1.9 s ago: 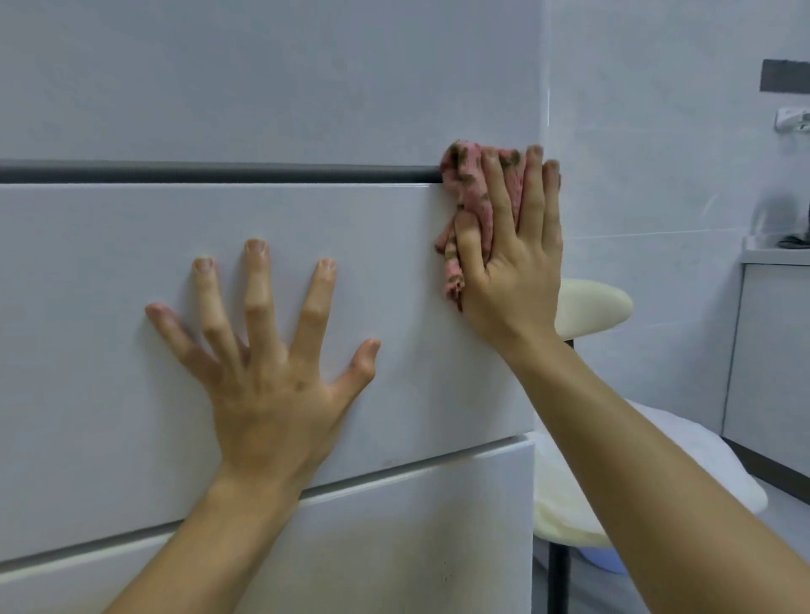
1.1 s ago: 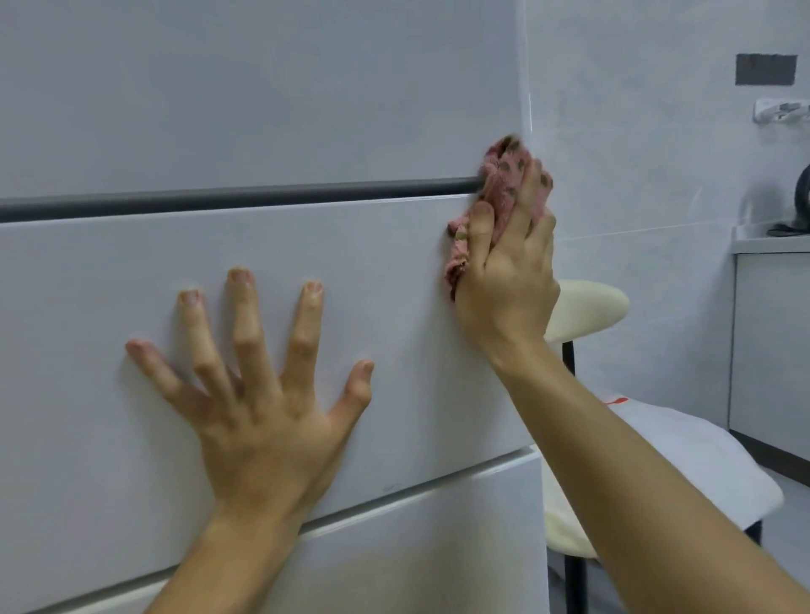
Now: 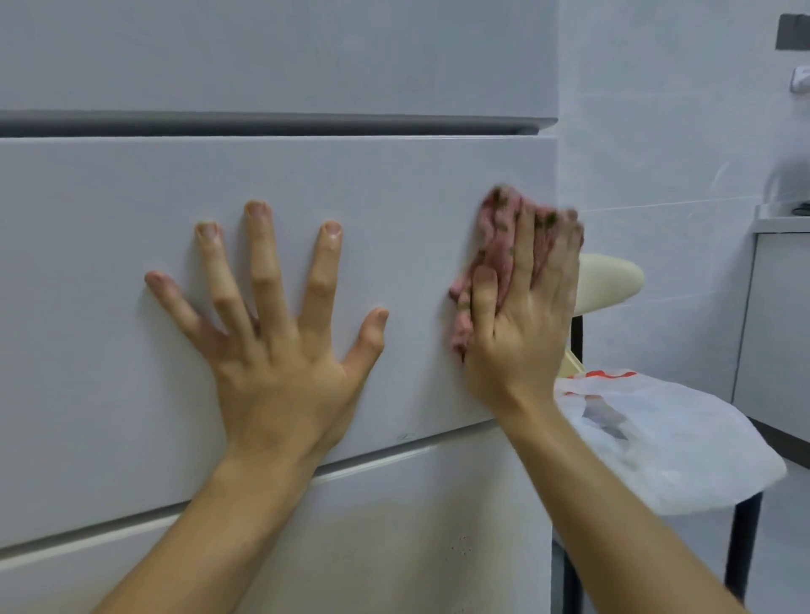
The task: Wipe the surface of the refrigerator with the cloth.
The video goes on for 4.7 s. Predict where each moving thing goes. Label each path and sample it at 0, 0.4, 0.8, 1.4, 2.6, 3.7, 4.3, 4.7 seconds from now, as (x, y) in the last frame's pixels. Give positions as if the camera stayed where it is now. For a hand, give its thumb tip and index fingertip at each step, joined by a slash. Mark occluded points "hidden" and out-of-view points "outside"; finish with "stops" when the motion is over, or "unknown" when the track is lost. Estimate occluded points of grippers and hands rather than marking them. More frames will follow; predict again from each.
pink leaf-patterned cloth: (506, 260) (487, 332) (444, 179) (422, 237) (385, 243) (252, 222) (227, 347) (173, 263)
left hand: (368, 302)/(310, 227) (361, 310)/(301, 234) (301, 314)/(251, 235) (274, 325)/(238, 245) (265, 324)/(236, 241) (76, 320)/(24, 240) (47, 341)/(6, 249) outside
right hand: (492, 262)/(533, 214) (460, 324)/(501, 260) (403, 178)/(442, 108) (362, 268)/(408, 185) (330, 252)/(352, 178) (190, 221)/(217, 144) (172, 374)/(171, 290) (100, 262)/(123, 181)

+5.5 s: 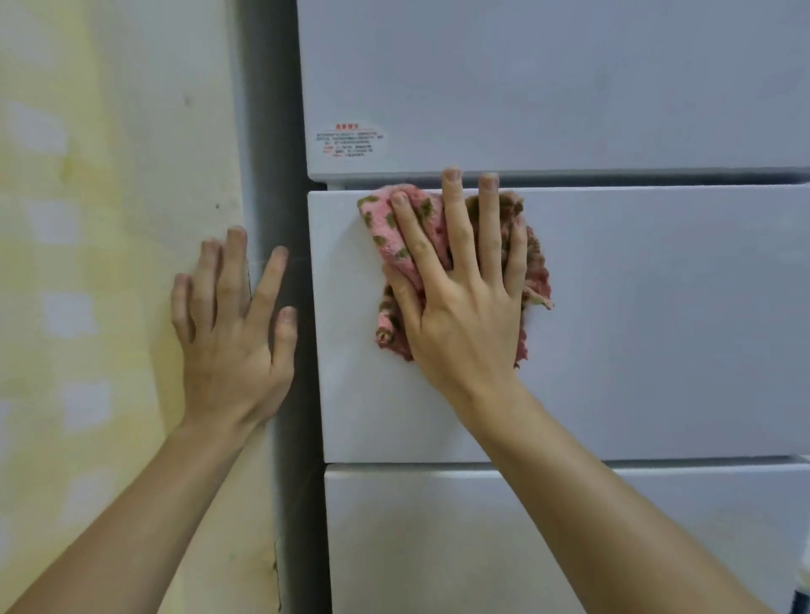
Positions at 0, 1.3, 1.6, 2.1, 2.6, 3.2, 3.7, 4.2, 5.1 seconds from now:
pink leaf-patterned cloth: (453, 270) (383, 465) (449, 416) (487, 508) (528, 488) (490, 504) (487, 492) (504, 460) (474, 442)
left hand: (281, 306)/(269, 242) (298, 358)/(319, 327) (441, 368)/(470, 376) (460, 352)/(484, 387) (431, 373)/(455, 433) (424, 381)/(412, 378) (435, 453)/(459, 378) (433, 376)/(453, 390) (512, 449)/(522, 413)
right hand: (397, 252)/(414, 188) (396, 422)/(377, 370) (428, 411)/(448, 310) (517, 480)/(514, 404) (554, 436)/(547, 415) (540, 419)/(549, 400) (553, 444)/(544, 407) (576, 393)/(575, 428) (526, 459)/(490, 344)

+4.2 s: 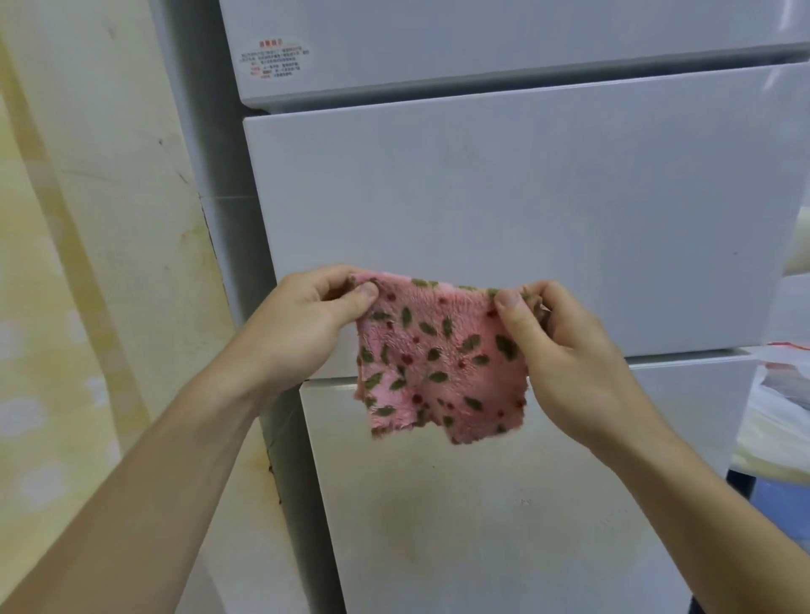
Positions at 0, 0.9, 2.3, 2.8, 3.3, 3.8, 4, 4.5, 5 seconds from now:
pink leaf-patterned cloth: (440, 357) (411, 341) (338, 199) (342, 290) (384, 290) (439, 161) (453, 239) (494, 169) (537, 315)
left hand: (376, 289)/(395, 300) (442, 344)/(457, 315) (222, 242)/(176, 167) (223, 244)/(176, 170) (246, 251)/(209, 179) (351, 251)/(321, 186) (341, 249)/(319, 187) (356, 249)/(332, 183) (402, 252)/(382, 186)
right hand: (503, 293)/(506, 326) (459, 354)/(418, 251) (281, 215)/(282, 148) (292, 311)/(286, 253) (338, 304)/(333, 247) (377, 168)/(388, 97) (395, 244)/(410, 181) (421, 196)/(446, 114) (476, 327)/(493, 267)

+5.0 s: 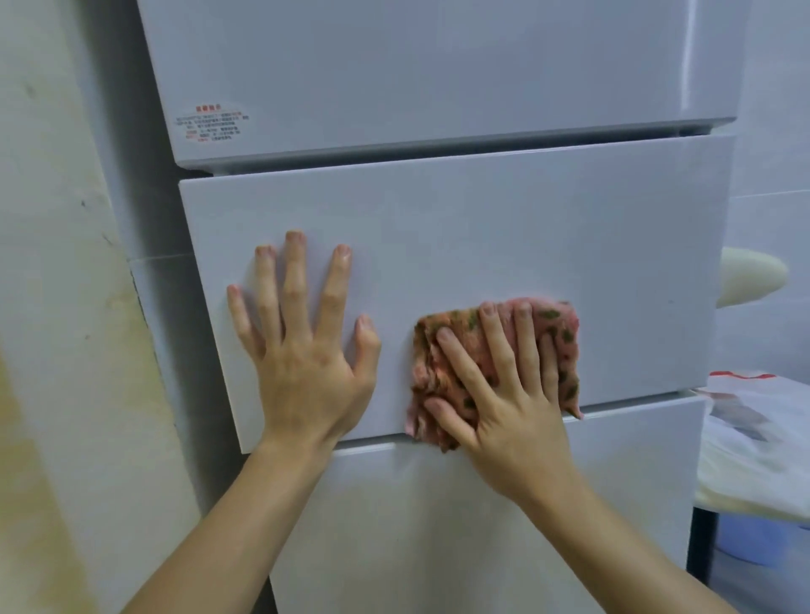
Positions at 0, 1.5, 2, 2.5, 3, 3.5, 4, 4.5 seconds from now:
pink leaf-patterned cloth: (495, 370) (622, 262) (673, 265) (684, 274) (653, 243) (570, 403) (576, 221) (486, 362)
left hand: (354, 311)/(330, 245) (465, 302)/(439, 240) (513, 316)/(494, 250) (512, 317)/(498, 252) (477, 319)/(480, 252) (436, 335)/(436, 271) (403, 334)/(402, 273) (378, 338)/(378, 277)
right hand: (434, 384)/(448, 322) (575, 261)/(593, 206) (613, 277)/(630, 219) (672, 273)/(715, 218) (608, 250)/(626, 194) (521, 413)/(533, 360) (529, 211)/(558, 155) (438, 371)/(440, 320)

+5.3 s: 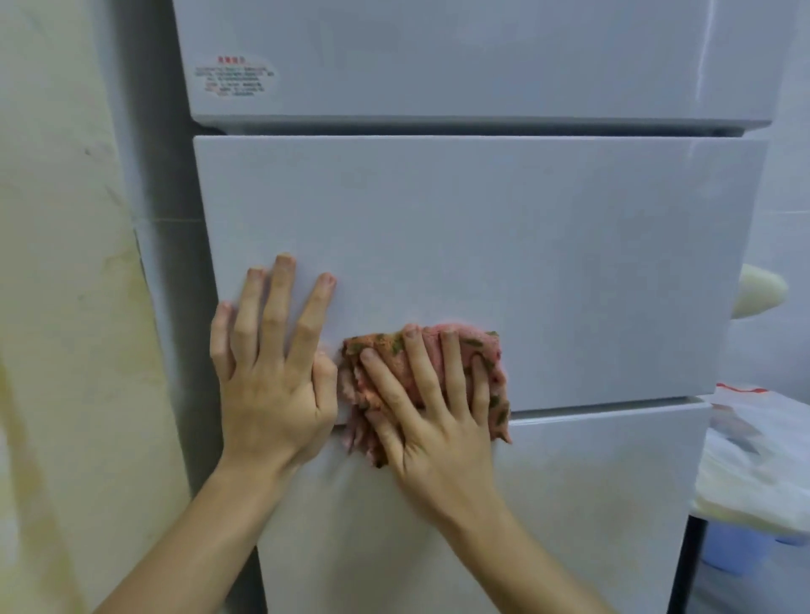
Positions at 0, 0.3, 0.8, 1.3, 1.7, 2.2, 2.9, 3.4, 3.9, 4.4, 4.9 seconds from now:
pink leaf-patterned cloth: (425, 387) (439, 200) (352, 370) (326, 218) (306, 388) (283, 329) (433, 460) (406, 493) (394, 506) (323, 607) (305, 575)
left hand: (311, 343)/(315, 272) (279, 341)/(289, 271) (247, 356)/(257, 291) (198, 322)/(211, 262) (176, 328)/(154, 257) (188, 347)/(170, 278) (302, 466)/(289, 406) (281, 493)/(264, 440) (199, 517)/(169, 472) (204, 514)/(171, 474) (210, 517)/(176, 480)
right hand: (378, 400)/(372, 347) (385, 187)/(409, 127) (305, 381)/(303, 322) (268, 224)/(281, 157) (258, 403)/(244, 345) (221, 339)/(229, 275) (396, 467)/(397, 419) (358, 501)/(371, 451) (346, 509)/(359, 463) outside/(274, 574) (266, 595)/(260, 551)

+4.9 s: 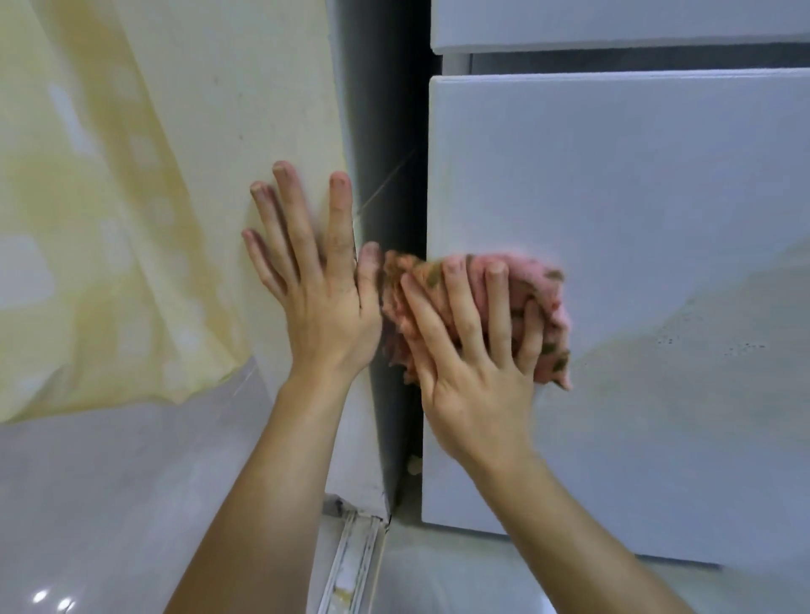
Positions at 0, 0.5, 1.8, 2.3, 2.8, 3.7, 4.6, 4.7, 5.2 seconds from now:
pink leaf-patterned cloth: (476, 319) (473, 297) (476, 377) (548, 307) (532, 428) (595, 384) (643, 367) (680, 274) (664, 362)
left hand: (362, 238)/(321, 180) (361, 238)/(319, 176) (356, 270)/(326, 216) (356, 289)/(328, 234) (379, 292)/(349, 236) (489, 332)/(488, 265) (497, 312)/(520, 232) (516, 304)/(531, 224) (517, 294)/(532, 213)
right hand: (425, 335)/(425, 281) (421, 296)/(422, 234) (429, 374)/(437, 328) (491, 321)/(521, 259) (490, 429)/(498, 387) (545, 379)/(567, 333) (585, 366)/(613, 315) (610, 275)/(650, 203) (605, 360)/(625, 316)

